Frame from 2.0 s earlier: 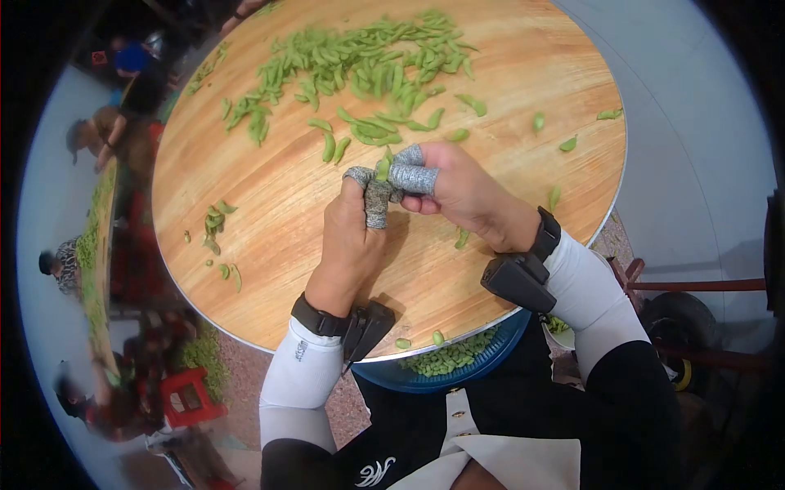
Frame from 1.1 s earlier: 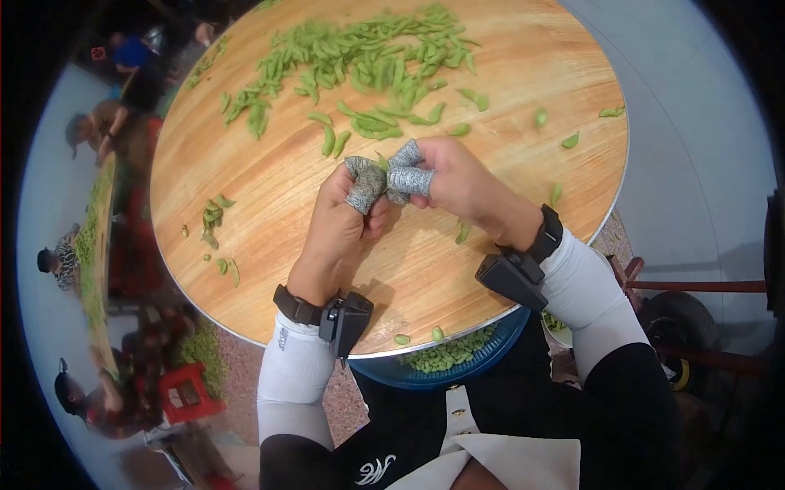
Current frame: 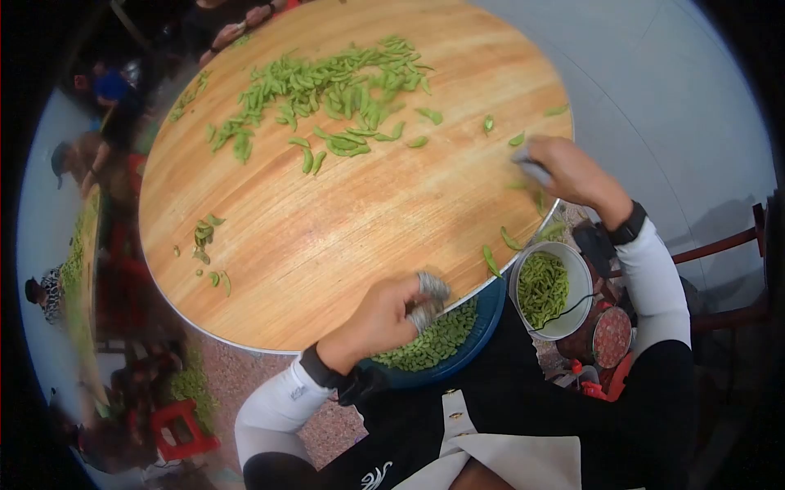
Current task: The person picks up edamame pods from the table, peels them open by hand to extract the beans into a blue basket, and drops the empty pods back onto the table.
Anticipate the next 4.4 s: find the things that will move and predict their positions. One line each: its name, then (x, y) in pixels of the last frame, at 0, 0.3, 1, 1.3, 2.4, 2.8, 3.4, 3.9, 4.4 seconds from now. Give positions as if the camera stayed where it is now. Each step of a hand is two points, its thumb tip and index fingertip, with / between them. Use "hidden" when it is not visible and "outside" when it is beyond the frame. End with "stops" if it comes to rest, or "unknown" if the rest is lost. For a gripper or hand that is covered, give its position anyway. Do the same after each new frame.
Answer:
green edamame pod: (429, 115) (431, 114) (433, 112) (477, 119) (343, 167) (350, 172) (353, 166) (346, 180) (353, 170)
left hand: (431, 310)/(442, 296) (418, 290)/(425, 275) (426, 135)/(414, 134) (426, 142)/(418, 139) (331, 168)/(334, 164) (339, 175)/(337, 168) (349, 191)/(344, 171) (328, 171)/(340, 182) (347, 178)/(352, 183)
right hand: (534, 177)/(524, 166) (420, 134)/(409, 129) (447, 108)/(429, 98) (492, 123)/(481, 117) (355, 172)/(355, 182) (356, 176)/(357, 183) (361, 173)/(357, 177) (358, 180)/(359, 182) (363, 177)/(364, 180)

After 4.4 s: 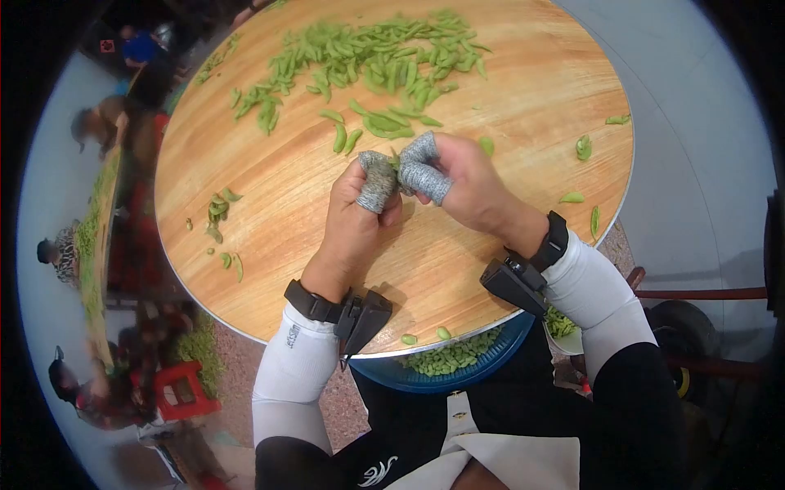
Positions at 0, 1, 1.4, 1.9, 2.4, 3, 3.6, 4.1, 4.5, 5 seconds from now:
green edamame pod: (395, 162) (380, 174) (491, 133) hidden hidden hidden hidden hidden hidden hidden
bunch of edamame pods: (404, 83) (404, 83) (404, 83) (404, 83) (404, 83) (375, 96) (384, 181) stops
green edamame pod: hidden hidden hidden hidden hidden hidden hidden hidden (471, 207) (465, 253)
left hand: (386, 171)/(392, 177) (378, 182)/(384, 171) (397, 272)/(408, 256) (452, 311)/(456, 293) (320, 123)/(285, 103) (316, 89)/(320, 86) (309, 179)/(301, 161) (463, 195)/(455, 186) (466, 195)/(454, 182) (435, 263)/(438, 260)
right hand: (406, 172)/(407, 175) (405, 186)/(400, 179) (503, 133)/(503, 136) (512, 180)/(498, 151) (545, 65)/(546, 73) (382, 59)/(384, 58) (536, 107)/(536, 104) (555, 193)/(552, 183) (498, 250)/(488, 210) (496, 260)/(477, 268)

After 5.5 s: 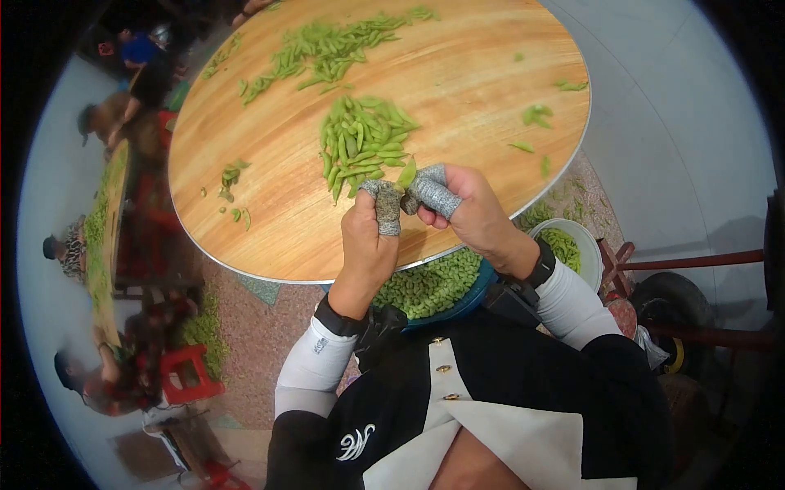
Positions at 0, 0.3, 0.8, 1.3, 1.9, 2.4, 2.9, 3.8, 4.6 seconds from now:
green edamame pod: (407, 174) (408, 179) (408, 182) (410, 187) (408, 198) (405, 218) (420, 219) (501, 152) (522, 146)
left hand: (392, 196)/(394, 185) (395, 200)/(398, 187) (406, 202)/(396, 198) (387, 189)/(400, 199) (402, 218)/(398, 211) (400, 231)/(406, 216) (424, 231)/(428, 220) (372, 173)/(366, 158) (366, 159)/(359, 155)
right hand: (418, 187)/(414, 197) (418, 188)/(411, 193) (416, 195)/(413, 198) (420, 196)/(418, 200) (418, 206)/(420, 211) (421, 215)/(423, 216) (434, 227)/(434, 229) (516, 155)/(517, 148) (431, 205)/(422, 180)

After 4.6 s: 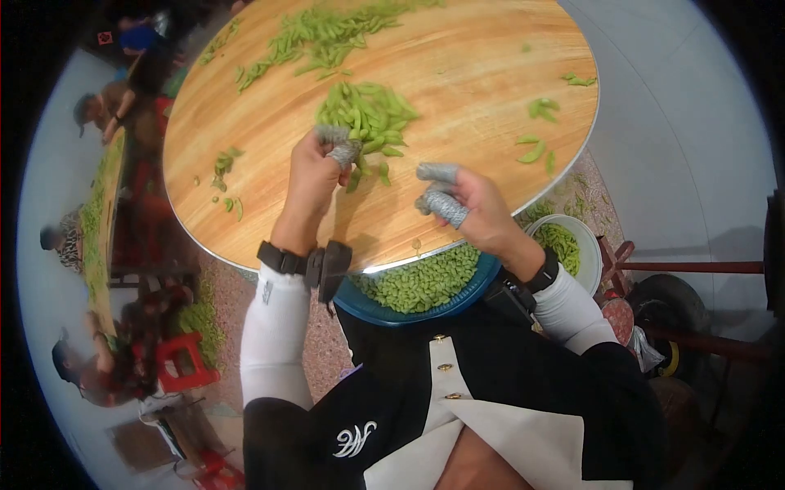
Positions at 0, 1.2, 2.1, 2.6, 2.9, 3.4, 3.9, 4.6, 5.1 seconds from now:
green edamame pod: (347, 157) (401, 190) (407, 195) (406, 199) (400, 196) (408, 202) (408, 214) (407, 204) (404, 222)
left hand: (361, 150)/(354, 145) (400, 213)/(391, 204) (386, 195)/(411, 214) (388, 197)/(401, 210) (403, 204)/(405, 207) (405, 221)/(398, 216) (402, 220)/(402, 216) (374, 207)/(380, 198) (402, 228)/(401, 219)
right hand: (429, 200)/(420, 174) (418, 199)/(407, 203) (421, 204)/(418, 206) (421, 210)/(419, 212) (421, 208)/(418, 211) (426, 206)/(419, 203) (426, 212)/(424, 208) (425, 203)/(423, 201) (413, 222)/(408, 222)

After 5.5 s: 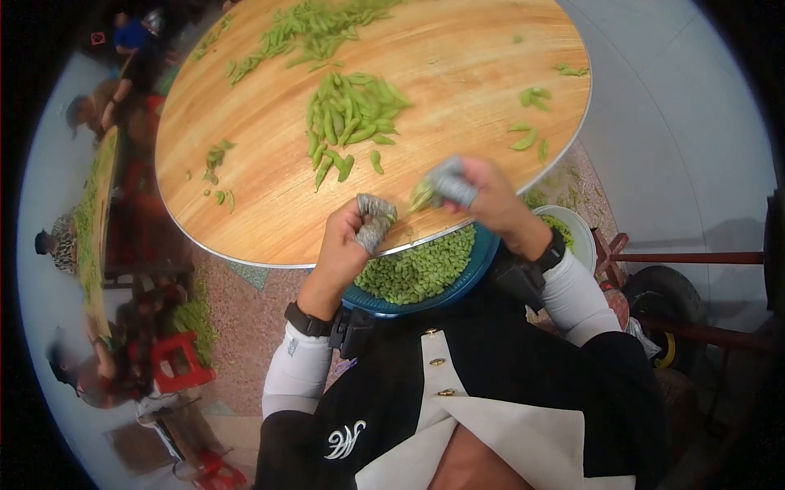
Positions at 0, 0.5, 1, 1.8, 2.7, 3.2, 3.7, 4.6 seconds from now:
green edamame pod: (422, 195) (487, 137) stops
small green edamame pod: (377, 162) (378, 165) (401, 182) (411, 186) (407, 186) (399, 178) (397, 189) (398, 200)
left hand: (391, 225)/(392, 215) (371, 174)/(379, 156) (394, 197)/(390, 176) (398, 207)/(396, 187) (391, 206)/(390, 185) (393, 193)/(381, 174) (380, 182)/(386, 180) (384, 185)/(393, 200)
right hand: (435, 189)/(428, 188) (497, 154)/(495, 144) (418, 188)/(412, 188) (423, 196)/(415, 197) (416, 192)/(411, 193) (413, 186)/(407, 185) (406, 195)/(403, 194) (409, 201)/(404, 199)

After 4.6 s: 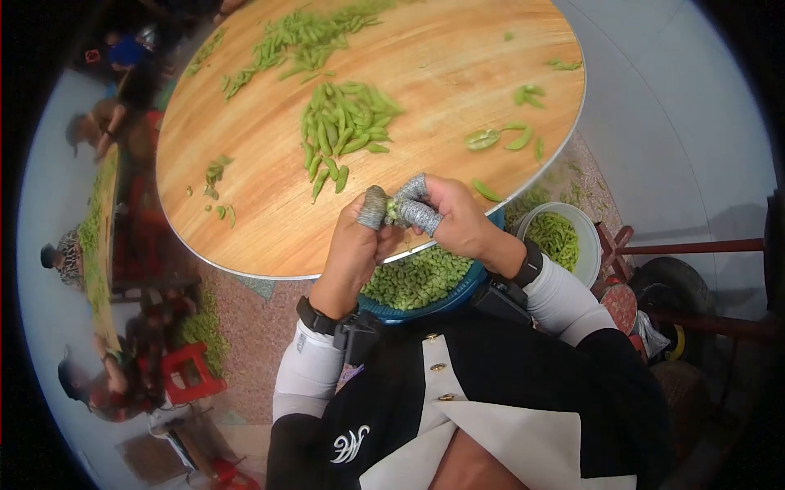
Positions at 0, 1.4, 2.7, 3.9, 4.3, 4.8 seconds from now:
small green edamame pod: (391, 209) (384, 218) (390, 230) (390, 233) (388, 239) (482, 188)
left hand: (377, 195)/(387, 209) (376, 207)/(378, 182) (385, 226)/(374, 189) (395, 237)/(385, 203) (390, 234)/(385, 207) (338, 178)/(329, 173)
right hand: (402, 210)/(398, 207) (400, 223)/(393, 218) (398, 233)/(391, 229) (419, 240)/(411, 228) (417, 243)/(408, 230) (472, 160)/(472, 148)

